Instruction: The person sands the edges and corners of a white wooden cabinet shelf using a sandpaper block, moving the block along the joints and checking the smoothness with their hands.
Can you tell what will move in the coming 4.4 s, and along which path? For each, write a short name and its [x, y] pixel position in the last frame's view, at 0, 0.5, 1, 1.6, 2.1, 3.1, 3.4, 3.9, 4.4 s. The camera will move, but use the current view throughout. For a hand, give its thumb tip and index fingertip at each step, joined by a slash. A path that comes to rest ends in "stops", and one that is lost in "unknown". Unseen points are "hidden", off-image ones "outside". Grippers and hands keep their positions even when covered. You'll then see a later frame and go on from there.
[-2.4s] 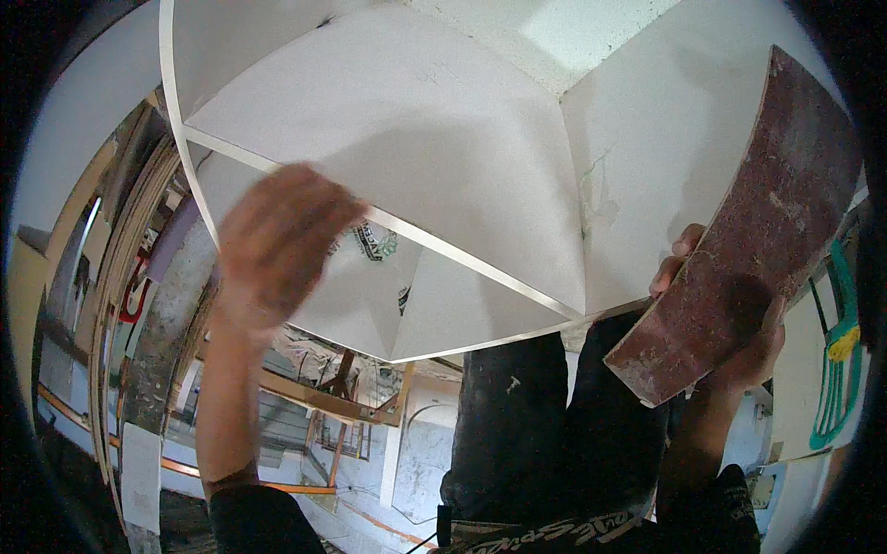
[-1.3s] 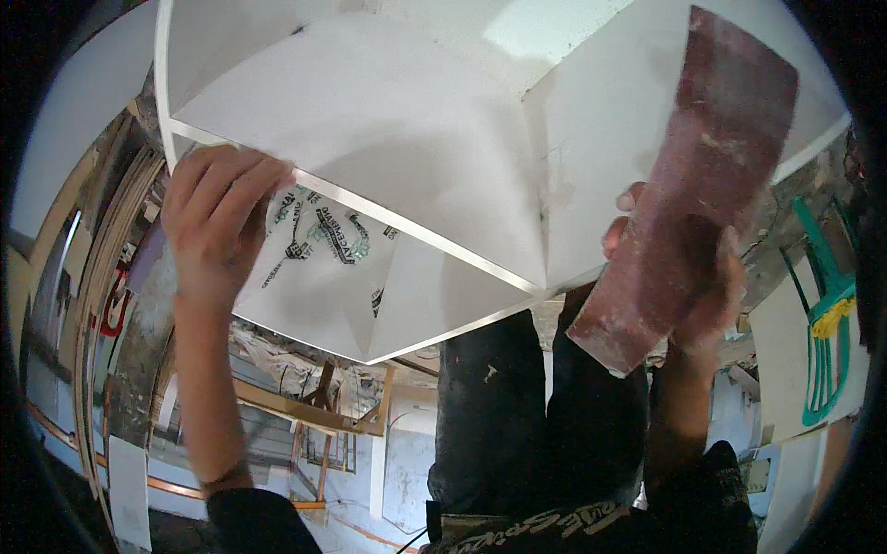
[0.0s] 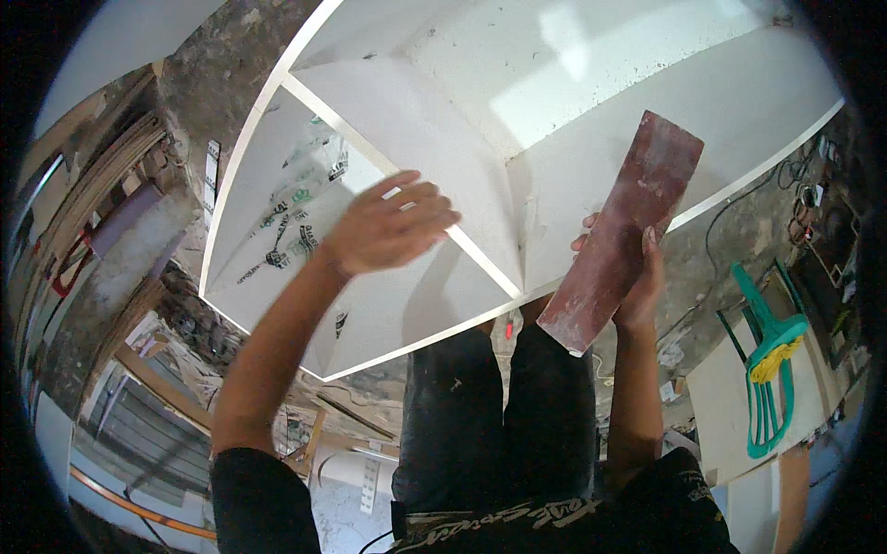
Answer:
left hand: [443, 239]/[452, 219] [431, 246]/[450, 232] [372, 196]/[397, 174] [365, 182]/[384, 167] [366, 181]/[387, 152] [367, 179]/[384, 157] [367, 179]/[384, 157] [363, 171]/[380, 157] [410, 231]/[445, 216]

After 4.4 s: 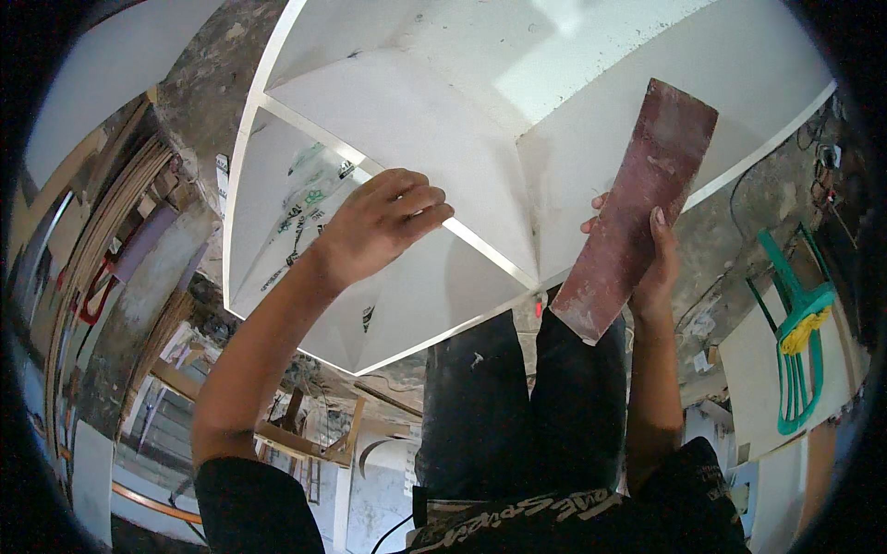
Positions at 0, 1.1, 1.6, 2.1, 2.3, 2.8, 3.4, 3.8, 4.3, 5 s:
wooden sanding block with red sandpaper: [640, 211] [641, 209] [642, 208] [643, 209] [643, 210] [641, 208] [553, 159] [397, 140] [442, 153] [443, 147]
left hand: [418, 227]/[451, 209] [412, 227]/[439, 208] [360, 185]/[386, 169] [300, 150]/[327, 136] [326, 175]/[357, 154] [428, 252]/[458, 227] [268, 131]/[250, 107] [280, 105]/[292, 105] [300, 97]/[307, 112] [313, 120]/[308, 113]

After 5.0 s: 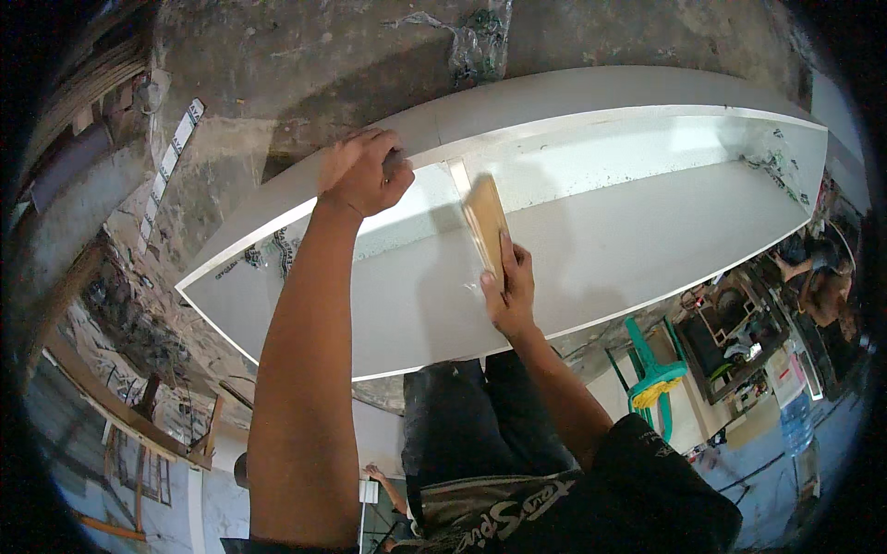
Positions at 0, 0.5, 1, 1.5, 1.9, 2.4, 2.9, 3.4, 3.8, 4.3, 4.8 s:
wooden sanding block with red sandpaper: [489, 238] [499, 242] [492, 226] [494, 225] [487, 210] [503, 259] [496, 232] [504, 248] [499, 231] [504, 251] [499, 229]
left hand: [405, 165]/[395, 150] [392, 154]/[393, 148] [396, 145]/[389, 142] [399, 151]/[388, 145] [396, 149]/[385, 143] [403, 147]/[388, 141] stops
right hand: [487, 271]/[506, 227] [490, 274]/[513, 230] [485, 264]/[511, 216] [488, 267]/[512, 222] [479, 263]/[509, 212] [485, 288]/[518, 240] [487, 273]/[513, 219] [487, 277]/[515, 223] [481, 265]/[514, 209] [480, 275]/[518, 213] [482, 264]/[515, 197]

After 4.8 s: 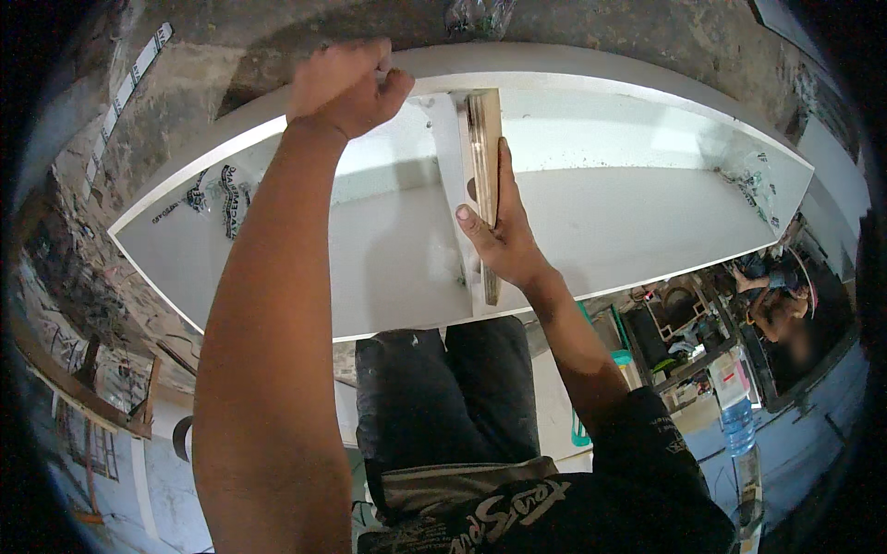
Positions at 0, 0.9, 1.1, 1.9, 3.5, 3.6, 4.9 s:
wooden sanding block with red sandpaper: [485, 187] [484, 203] [483, 211] [582, 277] [540, 262] [540, 262] [532, 255]
left hand: [398, 77]/[375, 72] [387, 65]/[370, 58] [385, 61]/[371, 56] [405, 67]/[375, 21] [417, 52]/[404, 26] [414, 51]/[402, 24] [412, 56]/[405, 33]
right hand: [461, 223]/[506, 156] [456, 238]/[501, 175] [455, 240]/[500, 180] [577, 275]/[567, 258] [530, 269]/[570, 242] [529, 268]/[570, 241] [517, 260]/[562, 237]

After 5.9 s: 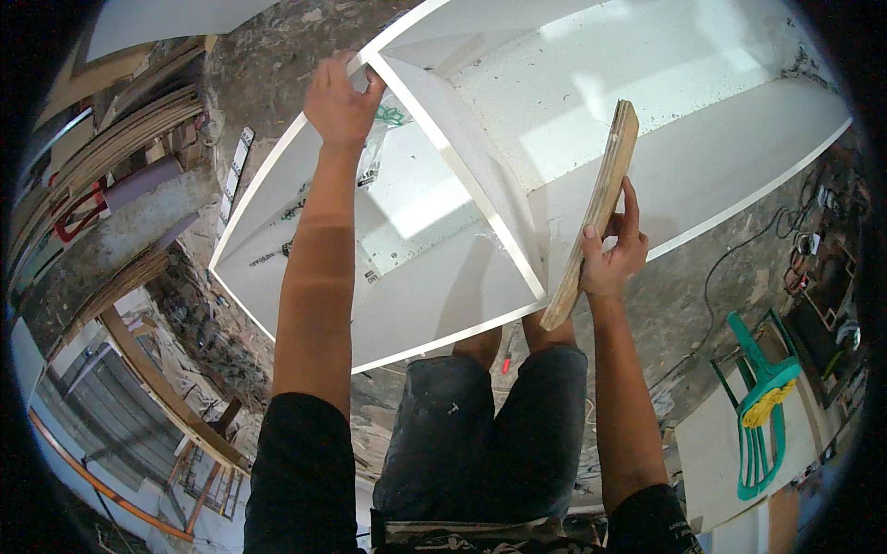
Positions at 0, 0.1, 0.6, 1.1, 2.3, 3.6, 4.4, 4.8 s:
wooden sanding block with red sandpaper: [599, 215] [598, 214] [597, 212] [598, 213] [596, 214] [598, 213] [605, 217] [622, 217]
left hand: [373, 67]/[353, 52] [372, 68]/[352, 53] [369, 73]/[349, 57] [369, 68]/[351, 51] [366, 68]/[350, 55] [366, 74]/[351, 55] [373, 65]/[355, 58] [382, 57]/[381, 53]
right hand: [576, 227]/[626, 182] [575, 227]/[627, 182] [573, 227]/[625, 181] [576, 224]/[624, 181] [575, 224]/[624, 182] [577, 221]/[623, 181] [590, 214]/[627, 180] [619, 215]/[641, 184]

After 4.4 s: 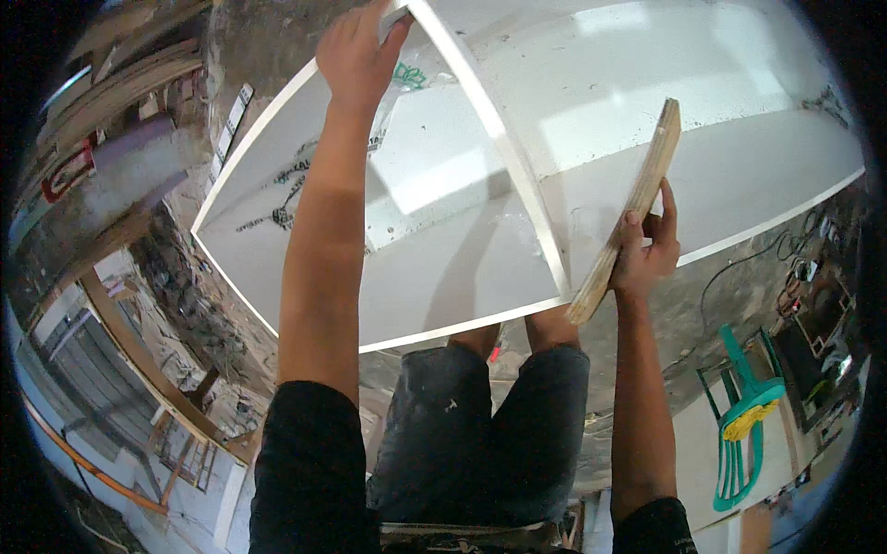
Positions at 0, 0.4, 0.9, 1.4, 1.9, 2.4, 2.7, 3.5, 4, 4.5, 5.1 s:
wooden sanding block with red sandpaper: [636, 215] [652, 217] [662, 219] [664, 220] [656, 219] [655, 216] [656, 216] [645, 217] stops
left hand: [408, 16]/[390, 6] [422, 7]/[423, 2] [426, 5]/[423, 4] [430, 37]/[428, 38] [423, 4]/[436, 6] [424, 7]/[439, 10] [428, 4]/[449, 20] [420, 23]/[425, 31] [391, 42]/[405, 43] [418, 13]/[425, 16] [422, 22]/[428, 24]
right hand: [622, 210]/[663, 181] [650, 214]/[674, 187] [660, 212]/[681, 184] [665, 218]/[682, 188] [656, 216]/[674, 185] [656, 216]/[675, 185] [657, 216]/[676, 185] [633, 215]/[670, 186] [634, 217]/[673, 186] [641, 220]/[670, 187] [642, 216]/[671, 186]

